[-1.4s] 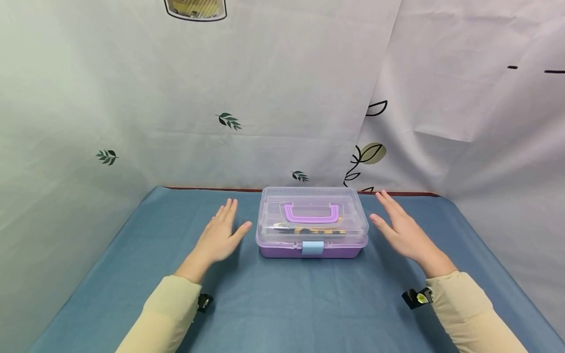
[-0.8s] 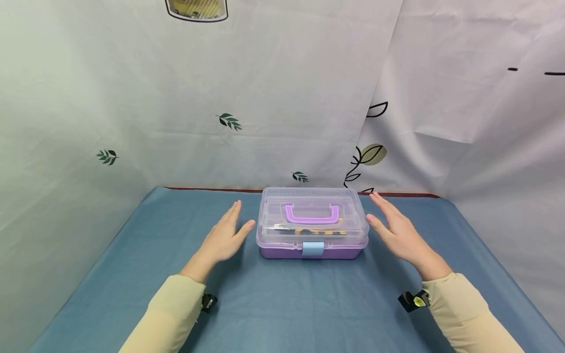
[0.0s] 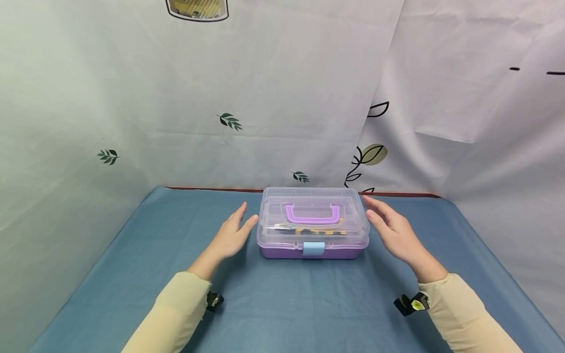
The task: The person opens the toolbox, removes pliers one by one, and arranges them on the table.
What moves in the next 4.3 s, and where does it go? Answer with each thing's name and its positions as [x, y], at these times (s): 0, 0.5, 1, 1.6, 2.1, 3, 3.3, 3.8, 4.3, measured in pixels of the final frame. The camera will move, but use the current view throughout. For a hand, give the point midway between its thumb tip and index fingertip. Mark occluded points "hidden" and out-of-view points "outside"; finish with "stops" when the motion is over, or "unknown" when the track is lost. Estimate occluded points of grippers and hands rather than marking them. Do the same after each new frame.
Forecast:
left hand: [246, 210] [252, 209] [256, 210] [258, 211] stops
right hand: [365, 205] [361, 206] [355, 211] [336, 234] [323, 250] [319, 256] stops

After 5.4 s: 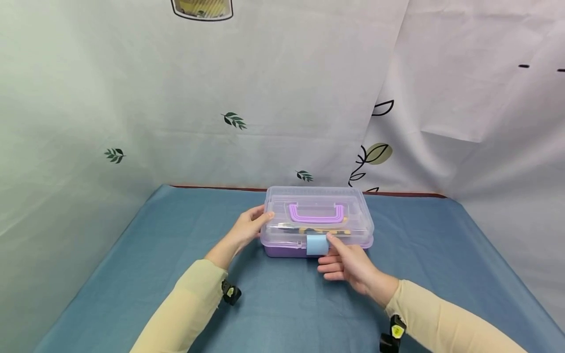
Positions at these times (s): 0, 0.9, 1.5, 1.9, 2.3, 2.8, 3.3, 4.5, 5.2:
right hand: [324, 245] [322, 255] [323, 259] [323, 264] [323, 261] [323, 259] [324, 258] [335, 248] [361, 224]

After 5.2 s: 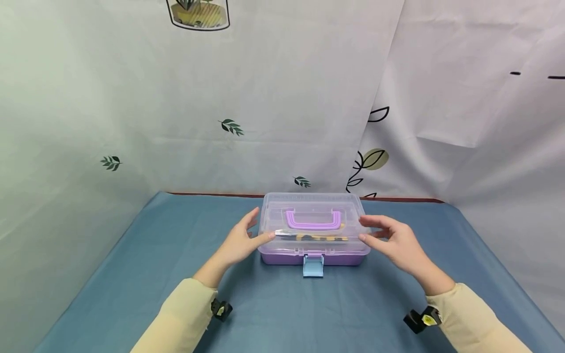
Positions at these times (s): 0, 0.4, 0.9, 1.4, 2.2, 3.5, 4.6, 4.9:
left hand: [261, 222] [262, 228] [264, 233] [265, 236] [267, 232] [264, 214] [265, 203] [265, 200]
right hand: [358, 229] [359, 227] [357, 232] [355, 234] [354, 234] [359, 214] [358, 207] [358, 204]

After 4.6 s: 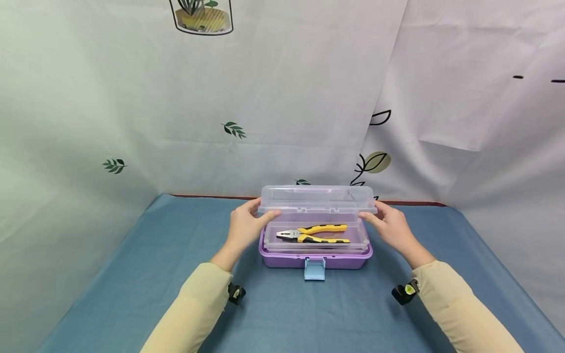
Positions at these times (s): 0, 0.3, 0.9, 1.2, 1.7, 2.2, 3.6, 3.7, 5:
left hand: [267, 206] [267, 202] [266, 195] [267, 191] [267, 187] [265, 186] [260, 185] [260, 184] [259, 194]
right hand: [360, 209] [359, 207] [359, 200] [359, 199] [359, 196] [363, 194] [367, 180] [366, 181] [363, 186]

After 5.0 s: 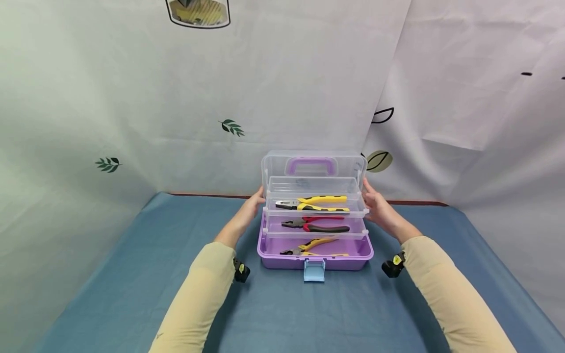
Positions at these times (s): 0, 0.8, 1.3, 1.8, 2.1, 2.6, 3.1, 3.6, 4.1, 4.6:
purple toolbox with clear lid: [314, 222] [315, 222] [315, 224] [315, 225] [314, 225] [314, 229] [314, 233] [314, 235] stops
left hand: [258, 193] [256, 198] [255, 200] [255, 200] [255, 201] [254, 202] [255, 202] [253, 204] [253, 206] [254, 213]
right hand: [365, 185] [364, 188] [364, 189] [363, 189] [363, 189] [361, 190] [359, 192] [358, 194] [356, 202] [357, 206]

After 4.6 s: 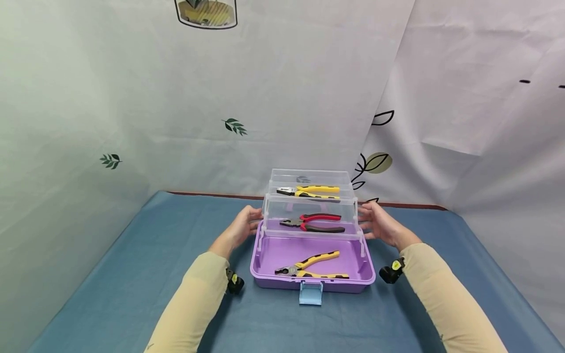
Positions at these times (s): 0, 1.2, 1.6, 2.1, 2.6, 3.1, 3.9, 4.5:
left hand: [254, 212] [257, 234] [256, 241] stops
right hand: [357, 207] [351, 217] [354, 200] [338, 198] [325, 199] [326, 197] [323, 195] [320, 195]

